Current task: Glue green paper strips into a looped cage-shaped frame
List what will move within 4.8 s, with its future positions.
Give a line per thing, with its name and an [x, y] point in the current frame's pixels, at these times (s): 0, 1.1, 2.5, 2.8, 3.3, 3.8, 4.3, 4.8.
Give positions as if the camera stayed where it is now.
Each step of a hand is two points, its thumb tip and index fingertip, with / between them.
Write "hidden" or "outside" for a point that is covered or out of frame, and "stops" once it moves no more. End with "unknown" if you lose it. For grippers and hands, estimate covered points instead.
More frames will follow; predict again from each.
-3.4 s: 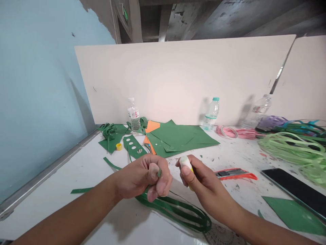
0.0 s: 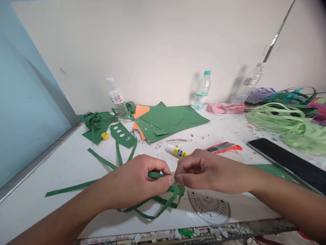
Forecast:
looped green paper strip frame: [152, 197] [152, 198] [152, 198] [152, 196] [151, 197] [149, 193] [151, 198] [146, 191]
left hand: [176, 179]/[165, 192] [173, 180]/[162, 194] [174, 177]/[167, 185] [174, 178]/[166, 185] [173, 175]/[168, 184] [171, 169]/[152, 177] [176, 180]/[166, 187] [159, 143]/[156, 161]

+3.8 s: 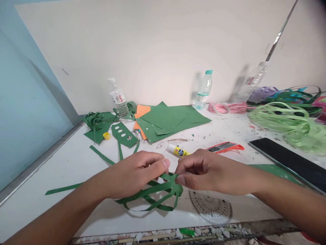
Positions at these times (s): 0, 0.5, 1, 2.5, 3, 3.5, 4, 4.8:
looped green paper strip frame: [150, 192] [152, 197] [147, 190] [148, 196] [146, 200] [156, 197] [155, 198] [152, 197]
left hand: [172, 168]/[153, 176] [177, 180]/[168, 186] [160, 142]/[157, 160] [73, 195]/[60, 198] [114, 164]/[115, 181] [154, 168]/[152, 174] [170, 169]/[170, 167] [145, 126]/[156, 142]
right hand: [178, 190]/[186, 191] [176, 188]/[181, 191] [177, 193]/[183, 196] [197, 210]/[185, 211] [195, 211]/[185, 209] [186, 192]/[180, 186] [174, 171]/[183, 179] [178, 157]/[183, 175]

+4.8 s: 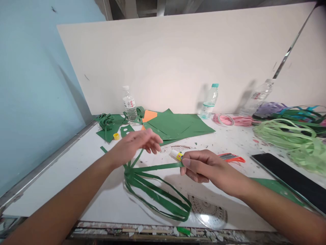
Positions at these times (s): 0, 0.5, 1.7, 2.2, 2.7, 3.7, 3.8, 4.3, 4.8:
yellow and white glue stick: [179, 157] [179, 157] [185, 161] [179, 151] [178, 163] [180, 159] [179, 159] [178, 160] [180, 163]
looped green paper strip frame: [155, 191] [157, 198] [157, 196] [154, 194] [153, 195] [156, 196] [155, 196] [156, 200] [160, 205]
left hand: [154, 131]/[162, 146] [173, 170]/[168, 176] [163, 154]/[168, 158] [165, 148]/[161, 162] [167, 147]/[162, 161] [170, 149]/[162, 163] [169, 149]/[162, 163] [171, 149]/[165, 168] [171, 150]/[166, 173]
right hand: [180, 160]/[183, 176] [174, 166]/[180, 177] [182, 150]/[187, 152] [180, 151]/[173, 153] [180, 160]/[171, 160] [178, 166]/[174, 156] [179, 165]/[174, 156] [177, 167]/[177, 160] [176, 169]/[176, 157]

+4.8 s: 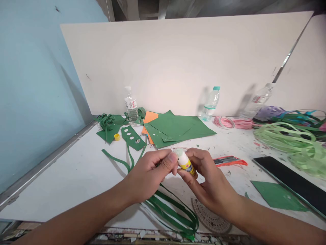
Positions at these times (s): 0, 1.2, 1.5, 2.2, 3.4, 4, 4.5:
yellow and white glue stick: [187, 165] [189, 166] [188, 166] [190, 167] [201, 169] [184, 157] [184, 160]
left hand: [178, 152]/[172, 176] [181, 155]/[174, 182] [184, 160]/[175, 183] [185, 162]/[179, 186] [182, 173]/[176, 198] [180, 169]/[176, 191] [173, 173]/[164, 201]
right hand: [181, 172]/[182, 159] [185, 174]/[184, 160] [185, 174]/[183, 160] [187, 172]/[184, 162] [194, 174]/[194, 162] [183, 160]/[179, 154] [182, 162]/[181, 159]

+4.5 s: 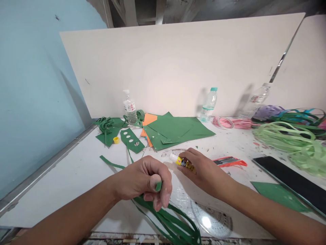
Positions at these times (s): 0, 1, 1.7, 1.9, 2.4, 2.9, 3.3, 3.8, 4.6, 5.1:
yellow and white glue stick: [183, 162] [191, 176] [187, 175] [187, 174] [187, 173] [187, 174] [188, 176] [188, 174] [183, 163] [188, 166]
looped green paper strip frame: [166, 216] [164, 210] [165, 210] [166, 210] [165, 210] [165, 210] [165, 211] [166, 211] [165, 215] [164, 210]
left hand: [168, 177]/[160, 204] [182, 165]/[174, 186] [180, 163]/[172, 183] [179, 166]/[170, 184] [177, 160]/[174, 182] [180, 165]/[175, 184] [180, 163]/[176, 186] [181, 164]/[174, 184] [162, 167]/[152, 195] [177, 174]/[168, 193]
right hand: [181, 164]/[179, 161] [184, 184]/[181, 174] [180, 183]/[174, 176] [179, 181]/[175, 176] [180, 181]/[176, 176] [180, 184]/[175, 176] [181, 187]/[174, 174] [180, 183]/[176, 175] [179, 164]/[174, 157] [182, 169]/[178, 168]

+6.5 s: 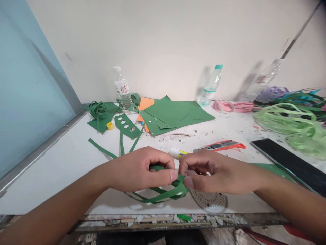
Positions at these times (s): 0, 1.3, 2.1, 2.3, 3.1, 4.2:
looped green paper strip frame: [157, 191] [153, 182] [159, 189] [159, 188] [154, 185] [155, 186]
left hand: [180, 178]/[164, 185] [178, 172]/[166, 173] [183, 181]/[175, 181] [182, 178]/[175, 177] [180, 174]/[171, 175] [181, 177]/[172, 176]
right hand: [184, 184]/[191, 187] [185, 190]/[193, 188] [185, 200]/[202, 192] [184, 198]/[201, 191] [177, 185]/[190, 188] [180, 192]/[189, 192]

